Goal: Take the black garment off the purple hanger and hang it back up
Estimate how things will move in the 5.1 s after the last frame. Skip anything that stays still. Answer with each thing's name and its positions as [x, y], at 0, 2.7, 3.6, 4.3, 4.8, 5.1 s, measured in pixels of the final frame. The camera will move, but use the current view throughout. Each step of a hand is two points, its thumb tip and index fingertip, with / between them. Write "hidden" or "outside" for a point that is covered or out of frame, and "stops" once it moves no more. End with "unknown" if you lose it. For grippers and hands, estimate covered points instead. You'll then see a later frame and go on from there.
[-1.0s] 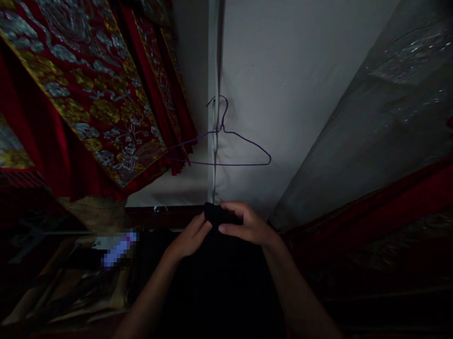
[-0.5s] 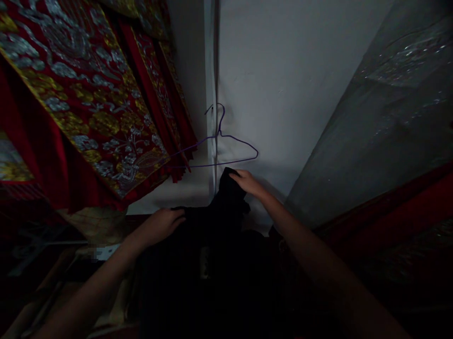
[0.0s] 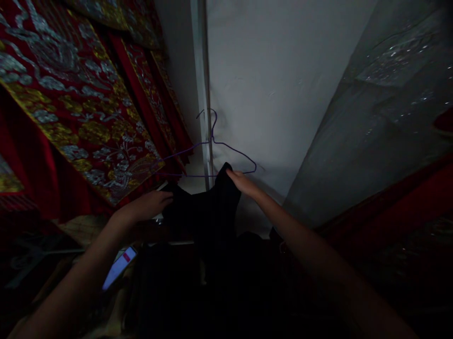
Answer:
black garment: [211, 217] [234, 191] [191, 256] [200, 203] [211, 211] [200, 211]
purple wire hanger: [211, 157] [245, 117] [146, 223] [192, 146] [206, 162] [201, 164]
left hand: [172, 201]/[175, 205] [133, 174]/[143, 158] [139, 200]/[150, 198] [141, 174]/[133, 151] [155, 185]/[155, 177] [155, 187]/[155, 181]
right hand: [227, 167]/[225, 178] [322, 164]/[304, 167] [233, 185]/[233, 193] [261, 138]/[256, 143] [274, 167]/[271, 166] [227, 205]/[224, 211]

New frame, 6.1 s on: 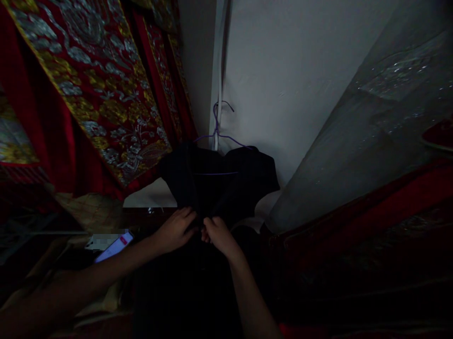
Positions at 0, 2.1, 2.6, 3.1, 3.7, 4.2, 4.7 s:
black garment: [211, 198] [213, 191] [215, 190] [212, 194] [207, 198] [198, 195] [211, 192]
right hand: [205, 220]/[202, 233] [233, 152]/[231, 162] [233, 156]/[231, 166] [231, 160]/[227, 170] [219, 168]/[214, 178] [204, 205]/[205, 216] [208, 211]/[206, 219]

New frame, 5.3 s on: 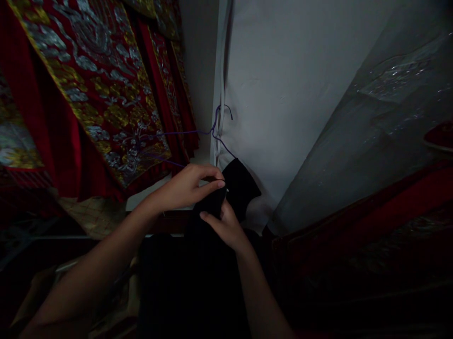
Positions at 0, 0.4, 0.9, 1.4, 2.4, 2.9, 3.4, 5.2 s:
black garment: [216, 212] [229, 219] [207, 209] [210, 205] [216, 200] [215, 196] [212, 194] [231, 194]
purple wire hanger: [204, 150] [204, 150] [204, 150] [229, 155] [216, 150] [216, 148] [216, 146] [241, 137]
left hand: [225, 183]/[223, 189] [224, 197]/[221, 212] [185, 204]/[177, 204] [185, 178]/[182, 177] [175, 158]/[179, 144] [170, 157]/[176, 151] [162, 151]/[162, 149] [166, 146]/[170, 149]
right hand: [204, 212]/[206, 193] [233, 205]/[237, 204] [217, 170]/[214, 171] [230, 175]/[232, 181] [262, 165]/[262, 166] unknown

